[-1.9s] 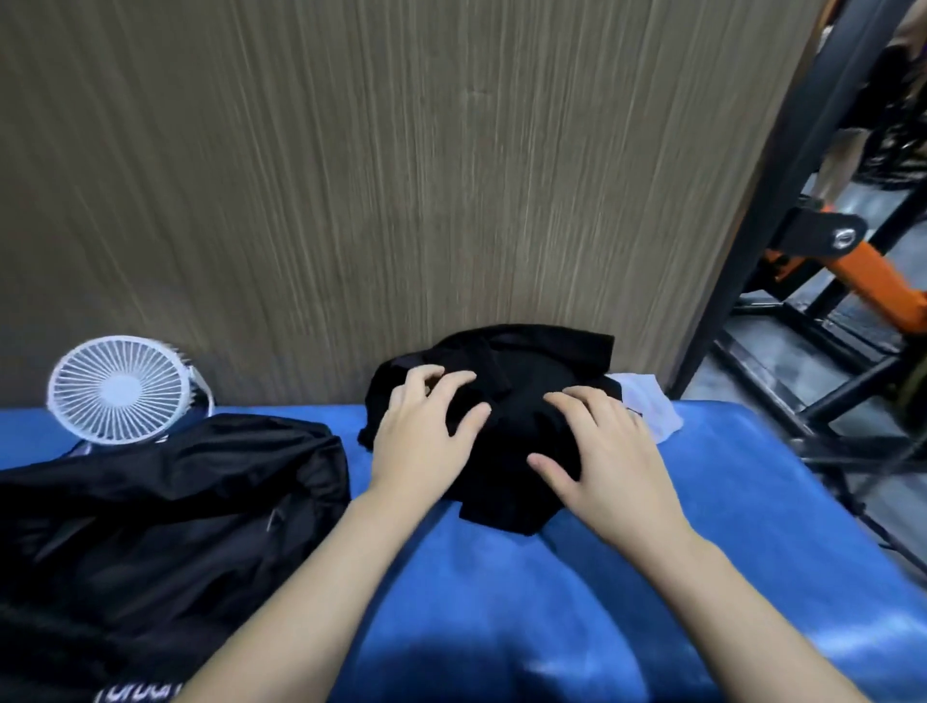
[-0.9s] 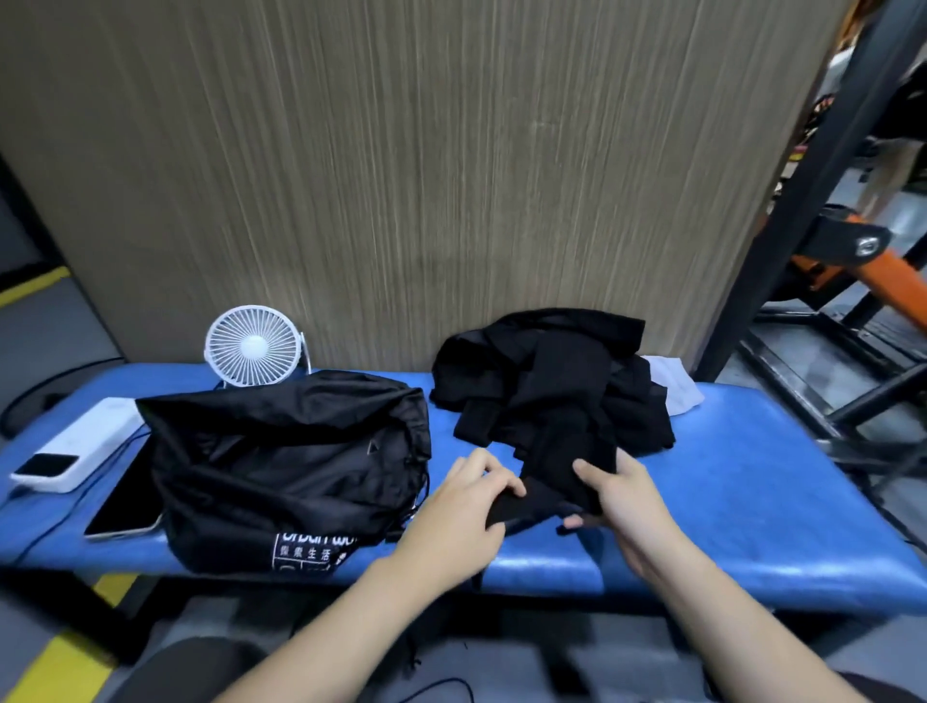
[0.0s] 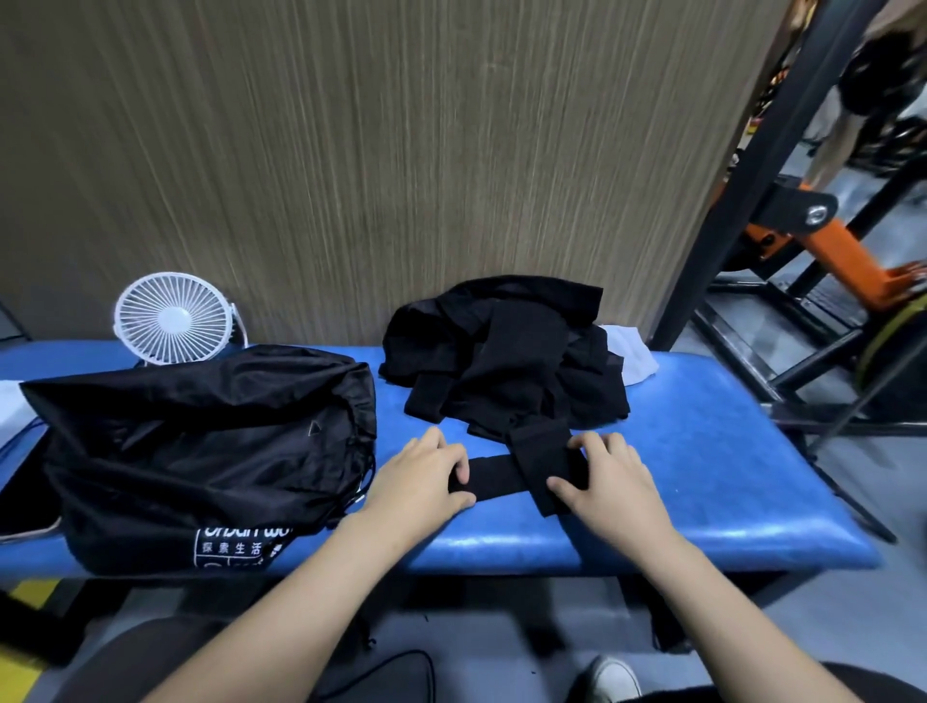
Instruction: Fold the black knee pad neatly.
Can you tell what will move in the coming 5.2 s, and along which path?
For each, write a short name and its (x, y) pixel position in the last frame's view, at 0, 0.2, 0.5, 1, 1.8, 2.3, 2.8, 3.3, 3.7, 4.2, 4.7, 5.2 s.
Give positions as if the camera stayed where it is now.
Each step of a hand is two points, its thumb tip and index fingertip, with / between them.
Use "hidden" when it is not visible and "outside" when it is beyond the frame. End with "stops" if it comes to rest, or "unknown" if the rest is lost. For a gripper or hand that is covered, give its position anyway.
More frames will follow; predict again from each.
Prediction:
black wrist wrap: (533, 467) (530, 471) (515, 478) (481, 507) (435, 458) (449, 497) (439, 482) (459, 483) stops
black knee pad: (514, 359) (514, 359) (514, 359) (514, 359) (514, 359) (514, 359) (514, 359) (514, 359) (519, 382) (520, 438) (595, 483) (614, 472)
left hand: (480, 490)/(463, 476) (473, 506)/(459, 480) (481, 516)/(467, 465) (459, 478)/(446, 439) (445, 460)/(435, 413) (444, 474)/(438, 429) (421, 456)/(416, 419) (489, 408)/(491, 374) (498, 390)/(500, 374) (475, 442)/(478, 427) (507, 431)/(531, 429) (514, 481)/(542, 486)
right hand: (547, 479)/(571, 447) (555, 485)/(579, 450) (540, 476)/(541, 439) (499, 493)/(509, 456) (478, 455)/(483, 418) (482, 491)/(481, 468) (486, 466)/(488, 448) (521, 401)/(521, 370) (562, 364)/(548, 346) (608, 397)/(612, 373) (696, 476)/(678, 462) (743, 488)/(695, 446)

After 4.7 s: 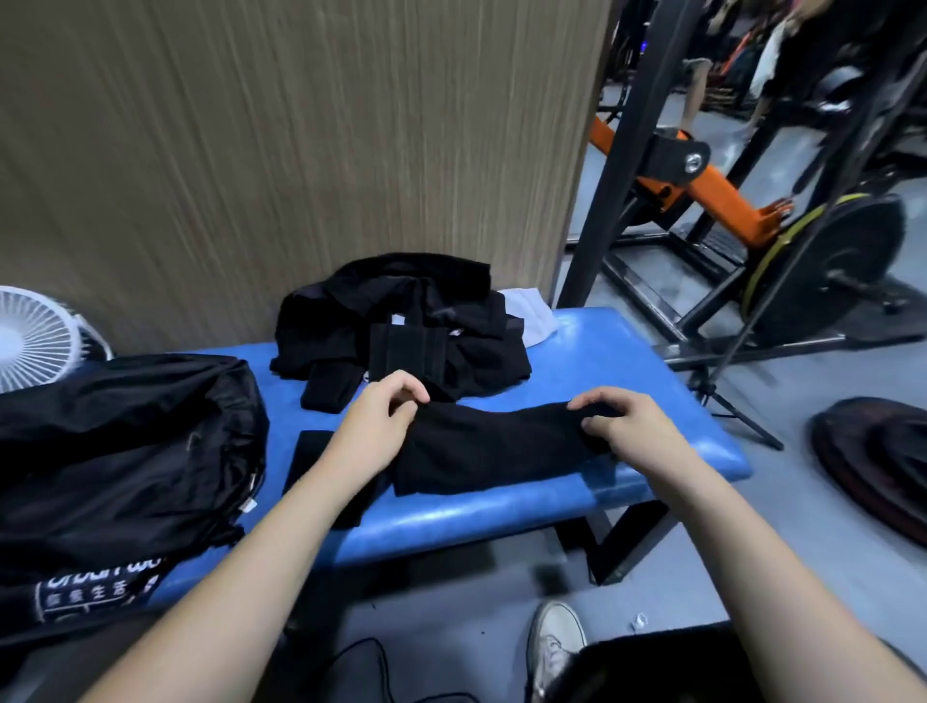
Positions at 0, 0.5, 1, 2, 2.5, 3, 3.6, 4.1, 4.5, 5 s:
black knee pad: (500, 446) (519, 434) (511, 414) (471, 480) (470, 472) (474, 472) (438, 462) stops
left hand: (406, 410)/(427, 404) (419, 459)/(446, 460) (421, 411)/(422, 387) (445, 435)/(459, 445) (438, 460)/(437, 397) (454, 465)/(460, 429) (403, 387)/(378, 363) (397, 364)/(357, 340) (397, 373)/(387, 361) (376, 339)/(371, 362)
right hand: (590, 424)/(571, 414) (630, 428)/(582, 395) (619, 412)/(609, 393) (461, 453)/(467, 422) (500, 475)/(488, 438) (512, 488)/(490, 435) (491, 409)/(486, 401) (426, 366)/(448, 346) (429, 371)/(454, 355) (425, 362)/(439, 343)

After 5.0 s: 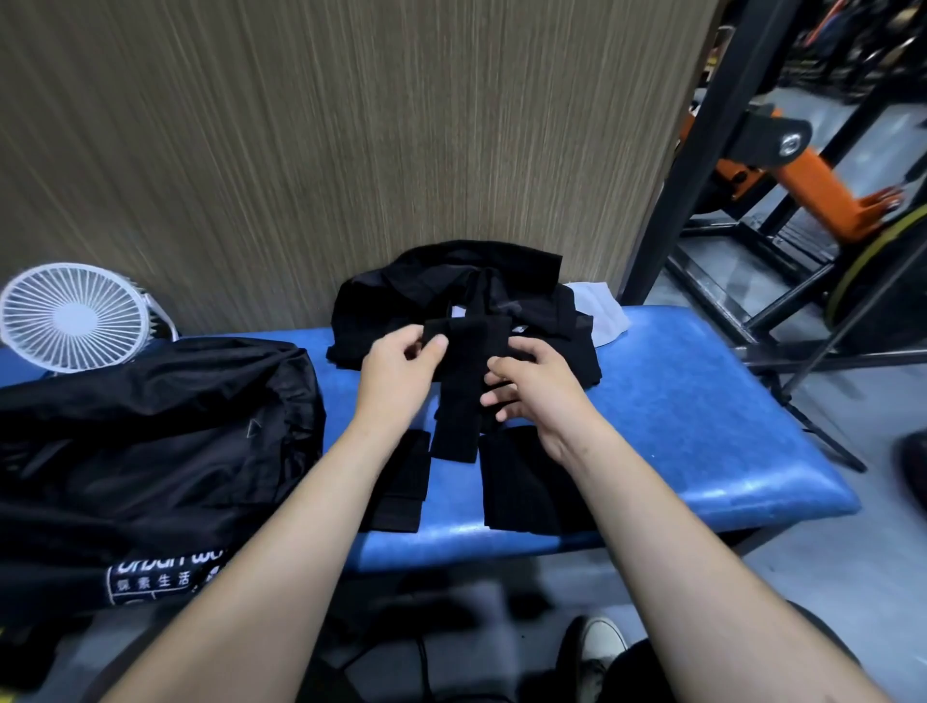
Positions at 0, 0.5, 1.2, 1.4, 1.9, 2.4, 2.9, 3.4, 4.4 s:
black wrist wrap: (466, 362) (433, 334) (462, 360) (469, 361) (441, 391) (394, 453) (385, 472) (391, 472) (398, 483)
black knee pad: hidden hidden hidden hidden hidden (354, 322) (354, 322) (354, 322) (376, 305)
left hand: (440, 334)/(432, 357) (392, 337)/(377, 311) (469, 385)/(467, 376) (461, 384)/(468, 381) (416, 372)/(405, 362) (374, 437)/(374, 434) (368, 452)/(365, 442) (374, 428)/(371, 430) (377, 334)/(370, 326)
right hand: (490, 361)/(504, 340) (463, 370)/(468, 352) (452, 372)/(467, 329) (451, 373)/(473, 319) (445, 382)/(472, 320) (402, 453)/(415, 425) (395, 473)/(399, 436) (398, 468)/(401, 435) (408, 383)/(406, 342)

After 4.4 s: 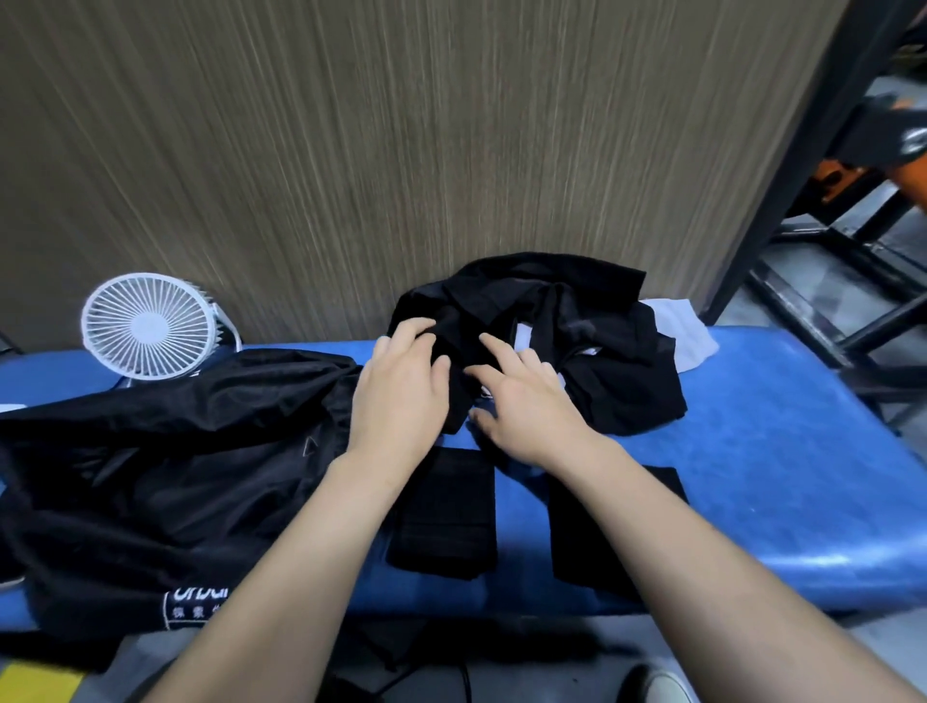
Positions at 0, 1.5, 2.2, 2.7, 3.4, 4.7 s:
black knee pad: (442, 326) (540, 395) (637, 437) (621, 464) (598, 465) (609, 527)
left hand: (439, 355)/(432, 344) (417, 385)/(405, 369) (523, 412)/(544, 394) (571, 455)/(579, 413) (553, 452)/(558, 404) (593, 508)/(562, 487)
right hand: (469, 408)/(467, 361) (669, 415)/(673, 379) (750, 407)/(725, 397) (638, 444)/(630, 390) (644, 447)/(646, 427) (631, 526)/(623, 465)

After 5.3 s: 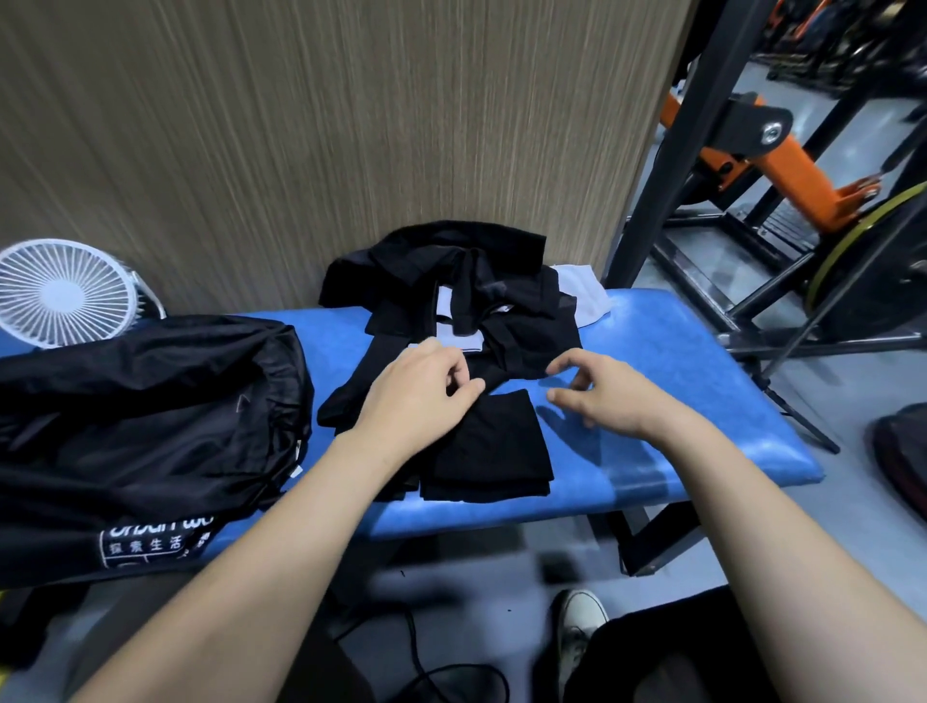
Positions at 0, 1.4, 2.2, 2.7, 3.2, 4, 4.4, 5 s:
black knee pad: (533, 342) (533, 313) (510, 318) (506, 329) (519, 359) (503, 414) (465, 407) (482, 418)
left hand: (481, 376)/(460, 387) (490, 324)/(506, 303) (474, 309)/(478, 294) (426, 288)/(411, 280) (432, 339)/(425, 298) (452, 399)/(465, 377) (465, 383)/(453, 389) (453, 410)/(463, 390)
right hand: (547, 392)/(550, 375) (583, 337)/(583, 319) (547, 360)/(561, 335) (598, 320)/(598, 320) (619, 324)/(599, 277) (537, 374)/(521, 350) (473, 411)/(458, 352) (511, 429)/(503, 383)

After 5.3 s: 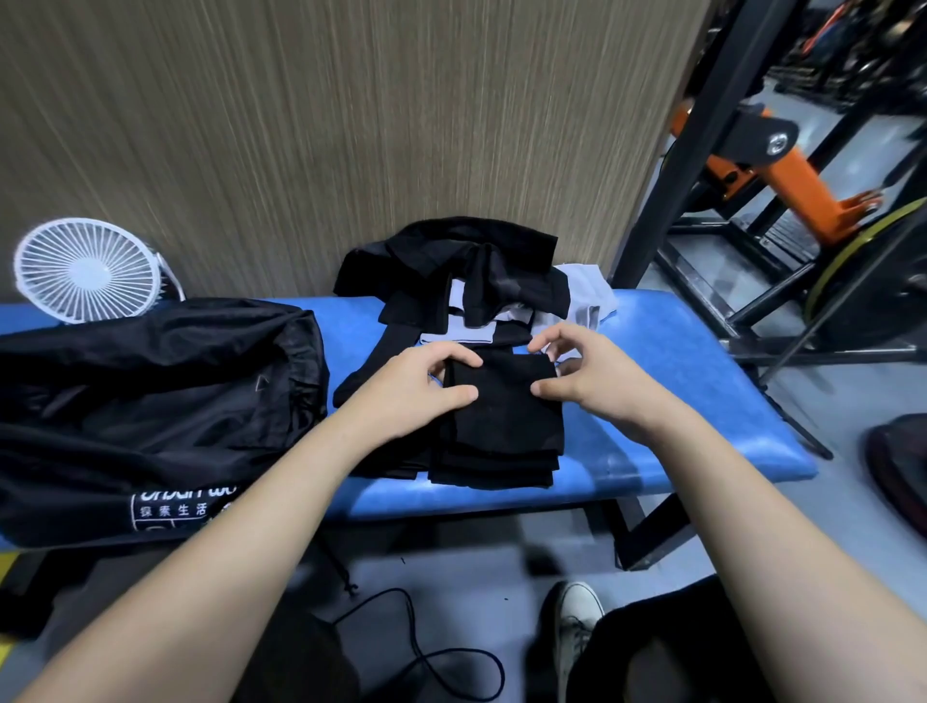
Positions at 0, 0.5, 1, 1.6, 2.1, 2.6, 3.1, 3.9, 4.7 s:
black knee pad: (503, 403) (497, 418) (490, 428) (498, 423) stops
black wrist wrap: hidden (480, 360) (480, 360) (480, 360) (480, 360) (471, 356) (485, 321) (484, 303) (500, 287)
left hand: (477, 391)/(482, 367) (479, 400)/(472, 377) (468, 417)/(458, 396) (411, 340)/(413, 341) (404, 347)/(394, 326) (463, 364)/(453, 338) (468, 332)/(463, 308) (413, 323)/(442, 307) (433, 322)/(482, 291)
right hand: (535, 391)/(531, 357) (519, 395)/(517, 368) (517, 444)/(510, 410) (520, 353)/(532, 352) (499, 352)/(507, 337) (484, 361)/(500, 360) (498, 273)/(498, 275) (537, 249)/(537, 283) (512, 290)/(508, 293)

